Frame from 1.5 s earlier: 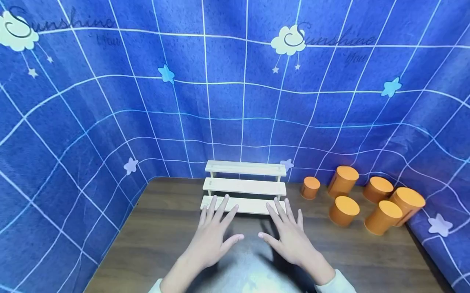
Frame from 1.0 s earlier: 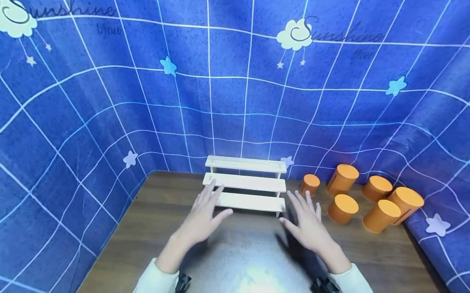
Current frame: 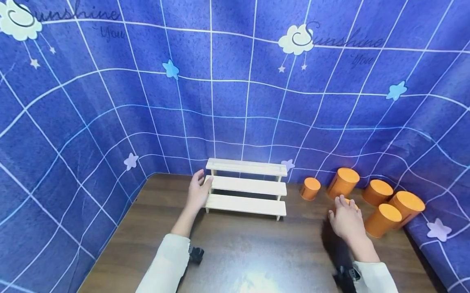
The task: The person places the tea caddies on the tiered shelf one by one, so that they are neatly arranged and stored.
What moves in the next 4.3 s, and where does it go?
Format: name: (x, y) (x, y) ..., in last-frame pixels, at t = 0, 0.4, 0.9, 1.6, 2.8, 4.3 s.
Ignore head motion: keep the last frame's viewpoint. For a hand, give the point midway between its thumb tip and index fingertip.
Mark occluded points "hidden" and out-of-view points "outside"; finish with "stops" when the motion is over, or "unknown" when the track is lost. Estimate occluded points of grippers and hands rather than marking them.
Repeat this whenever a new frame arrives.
short wide orange tea caddy: (345, 212) (341, 213) (339, 214) (328, 206) (306, 190) (276, 179)
right hand: (328, 205) (334, 207) (334, 207) (328, 195) (303, 186) (274, 175)

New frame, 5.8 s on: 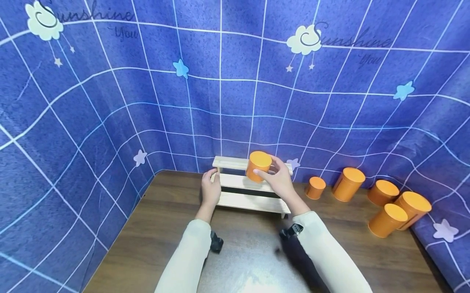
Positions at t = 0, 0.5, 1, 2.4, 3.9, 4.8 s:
short wide orange tea caddy: (258, 166) (252, 163) (247, 161) (233, 157) stops
right hand: (255, 163) (249, 159) (244, 157) (229, 155) (232, 159) (238, 166)

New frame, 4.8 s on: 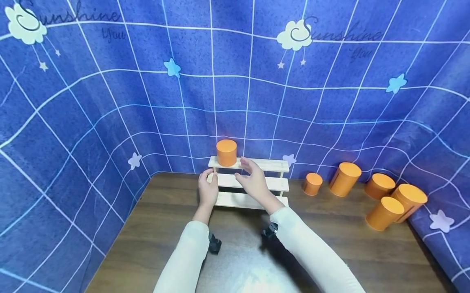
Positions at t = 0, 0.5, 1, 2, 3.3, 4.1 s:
right hand: (233, 165) (248, 165) (268, 166) (293, 173) (308, 181) (304, 176)

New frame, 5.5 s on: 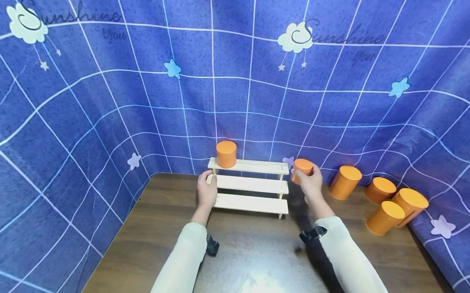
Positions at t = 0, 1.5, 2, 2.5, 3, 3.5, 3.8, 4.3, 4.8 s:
small orange tea caddy: (301, 171) (282, 165) (274, 163) (269, 163) (261, 162) (253, 160) (251, 158) (249, 156) (248, 155)
right hand: (294, 166) (279, 161) (270, 160) (265, 159) (257, 158) (248, 157) stops

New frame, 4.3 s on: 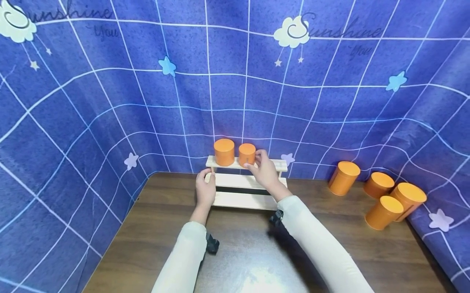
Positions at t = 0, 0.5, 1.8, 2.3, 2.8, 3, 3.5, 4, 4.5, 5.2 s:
right hand: (245, 159) (244, 158) (248, 163) (264, 173) (293, 178) (305, 180) (329, 187) (357, 189) (382, 196) (381, 202)

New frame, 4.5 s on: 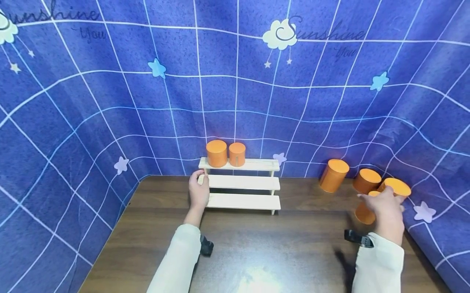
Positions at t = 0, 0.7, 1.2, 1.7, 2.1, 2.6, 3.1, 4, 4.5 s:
tall slim orange tea caddy: (370, 208) (365, 204) (354, 188) (346, 184) (337, 182) (327, 178) (320, 176) (309, 173) (297, 169)
right hand: (370, 192) (369, 197) (354, 181) (350, 171) (337, 168) (326, 166) (320, 167) (305, 166) (295, 165)

